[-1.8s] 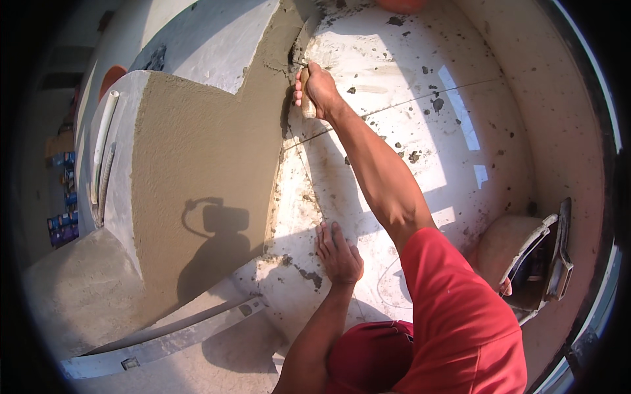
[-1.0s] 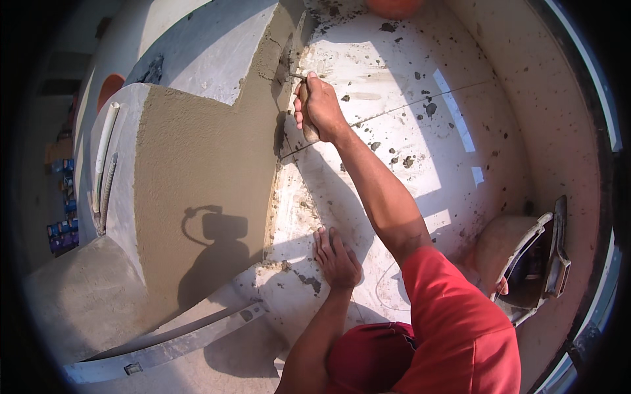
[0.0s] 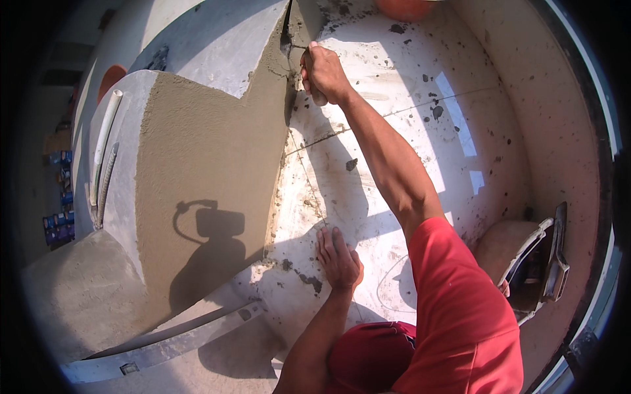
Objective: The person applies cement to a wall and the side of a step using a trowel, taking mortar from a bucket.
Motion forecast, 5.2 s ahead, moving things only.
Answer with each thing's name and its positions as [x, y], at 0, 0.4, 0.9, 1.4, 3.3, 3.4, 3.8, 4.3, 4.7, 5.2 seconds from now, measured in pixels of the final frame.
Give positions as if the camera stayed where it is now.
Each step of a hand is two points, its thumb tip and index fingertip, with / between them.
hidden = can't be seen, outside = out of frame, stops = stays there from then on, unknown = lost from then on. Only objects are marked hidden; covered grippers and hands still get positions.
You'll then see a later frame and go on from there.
pointed trowel with wooden handle: [294, 45] [289, 89] [297, 99] [299, 125] [277, 88] [276, 88] [294, 118] [277, 122] [272, 272] [351, 379]
left hand: [349, 247]/[336, 229] [348, 248]/[333, 230] [349, 247]/[334, 230] [348, 247]/[334, 229] [350, 246]/[335, 228] [350, 246]/[336, 228] [349, 246]/[335, 227] [353, 246]/[337, 229] [355, 231]/[330, 215] [387, 385]/[389, 381]
right hand: [314, 43]/[304, 65] [308, 91]/[297, 116] [312, 99]/[298, 115] [316, 125]/[304, 147] [290, 88]/[279, 114] [289, 90]/[278, 116] [307, 122]/[294, 144] [288, 124]/[272, 148] [301, 274]/[292, 291] [352, 376]/[369, 371]

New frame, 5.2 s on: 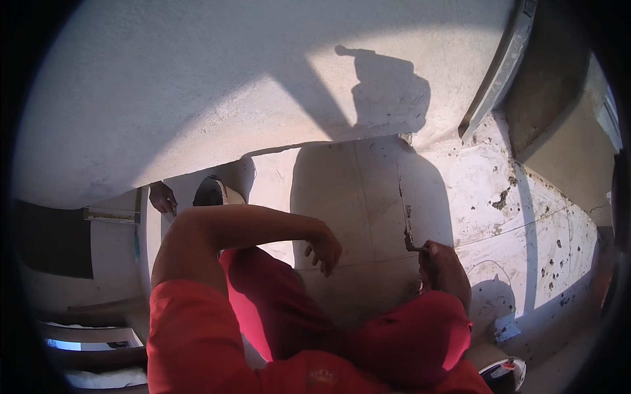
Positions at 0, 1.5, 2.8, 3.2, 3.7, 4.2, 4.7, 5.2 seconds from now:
pointed trowel with wooden handle: [408, 236] [236, 241] [240, 209] [211, 204] [218, 214] [214, 205] [217, 208] [266, 205]
left hand: [331, 274]/[325, 273] [227, 244]/[235, 237] [222, 231]/[231, 226] [224, 230]/[232, 226] [227, 229]/[235, 225] [228, 230]/[239, 230] [265, 235]/[278, 246] [305, 268]/[308, 277]
right hand: [433, 241]/[422, 260] [250, 249]/[243, 240] [245, 220]/[253, 215] [224, 199]/[226, 196] [218, 208]/[226, 200] [219, 199]/[229, 202] [224, 204]/[237, 207] [281, 202]/[296, 214]

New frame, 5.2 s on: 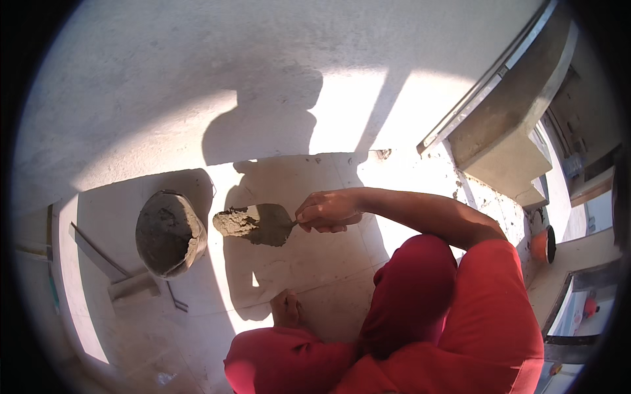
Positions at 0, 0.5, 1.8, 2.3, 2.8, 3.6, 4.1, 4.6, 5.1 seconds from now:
pointed trowel with wooden handle: [276, 225] [419, 232] [510, 197] [500, 208] [504, 198] [512, 195] [507, 186] [507, 203] [511, 196]
left hand: [293, 294]/[296, 303] [321, 235]/[310, 236] [432, 247]/[415, 253] [458, 213]/[468, 204] [464, 218]/[469, 205] [460, 219]/[467, 205] [455, 223]/[464, 206] [463, 220]/[467, 206] [463, 219]/[469, 205]
right hand: [300, 218]/[314, 230] [428, 247]/[417, 255] [505, 193]/[499, 192] [499, 216]/[492, 212] [502, 206]/[498, 200] [511, 201]/[505, 195] [505, 192]/[497, 191] [505, 210]/[502, 203] [510, 202]/[503, 199]

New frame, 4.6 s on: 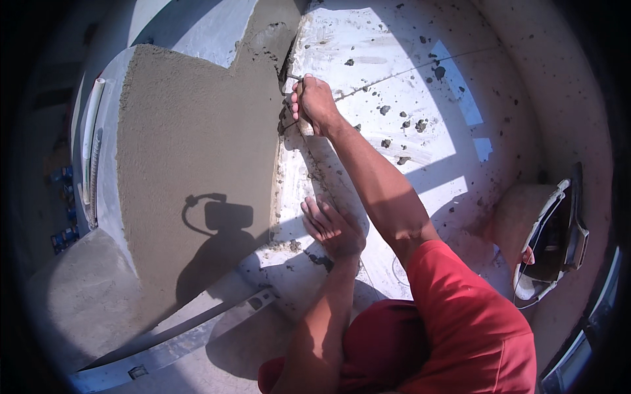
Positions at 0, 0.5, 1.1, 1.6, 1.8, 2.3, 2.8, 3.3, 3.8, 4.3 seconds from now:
pointed trowel with wooden handle: [293, 72] [274, 72] [256, 127] [285, 91] [284, 99] [285, 94] [271, 111] [287, 68] [269, 114] [278, 69]
left hand: [344, 210]/[318, 198] [343, 211]/[317, 199] [352, 212]/[322, 198] [343, 210]/[317, 198] [346, 210]/[320, 196] [343, 210]/[318, 196] [358, 212]/[325, 195] [345, 208]/[319, 196] stops
right hand: [308, 74]/[294, 89] [290, 73]/[285, 96] [273, 139]/[278, 152] [304, 90]/[293, 109] [300, 98]/[290, 119] [299, 92]/[293, 117] [281, 117]/[283, 137] [303, 68]/[296, 91] [284, 119]/[288, 134] [293, 74]/[292, 94]

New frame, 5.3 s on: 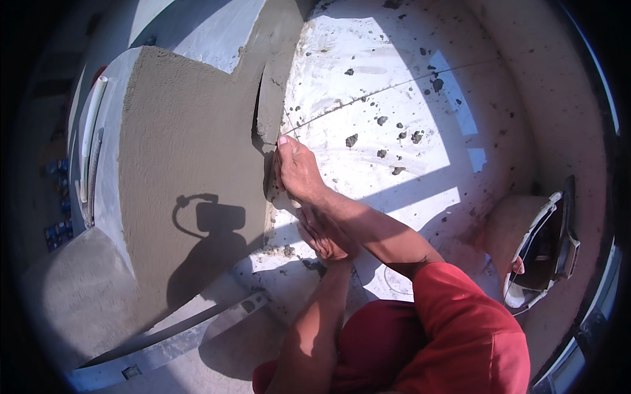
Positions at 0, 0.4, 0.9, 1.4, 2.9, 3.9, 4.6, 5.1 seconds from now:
pointed trowel with wooden handle: [267, 133] [288, 84] [270, 97] [286, 134] [343, 173] [279, 131] [278, 140] [281, 146]
left hand: [351, 221]/[315, 205] [338, 217]/[313, 203] [340, 219]/[313, 206] [336, 216]/[317, 207] [348, 219]/[326, 198] [340, 217]/[316, 203] [346, 219]/[316, 206] [337, 217]/[315, 207]
right hand: [282, 135]/[280, 160] [304, 84]/[292, 105] [283, 100]/[280, 126] [305, 133]/[295, 157] [358, 179]/[344, 199] [294, 129]/[285, 152] [292, 142]/[291, 166] [300, 143]/[298, 169]

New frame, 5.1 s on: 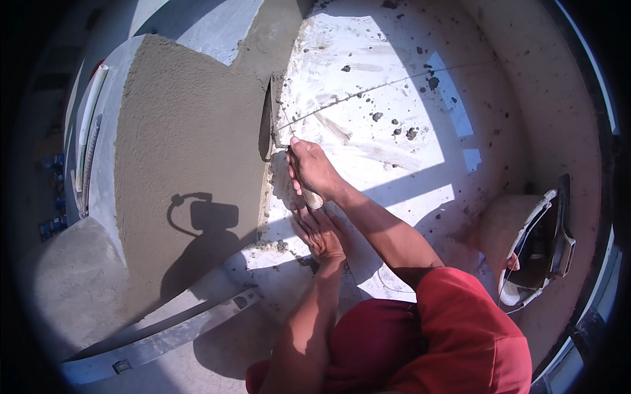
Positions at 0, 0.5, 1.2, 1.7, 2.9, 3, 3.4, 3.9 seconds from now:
pointed trowel with wooden handle: [275, 141] [282, 121] [273, 137] [279, 117] [317, 87] [311, 90] [276, 109] [274, 111]
right hand: [295, 137]/[292, 164] [298, 116]/[291, 140] [289, 133]/[285, 159] [295, 114]/[288, 138] [316, 96]/[301, 115] [326, 94]/[309, 112] [290, 107]/[280, 130] [287, 108]/[280, 131]

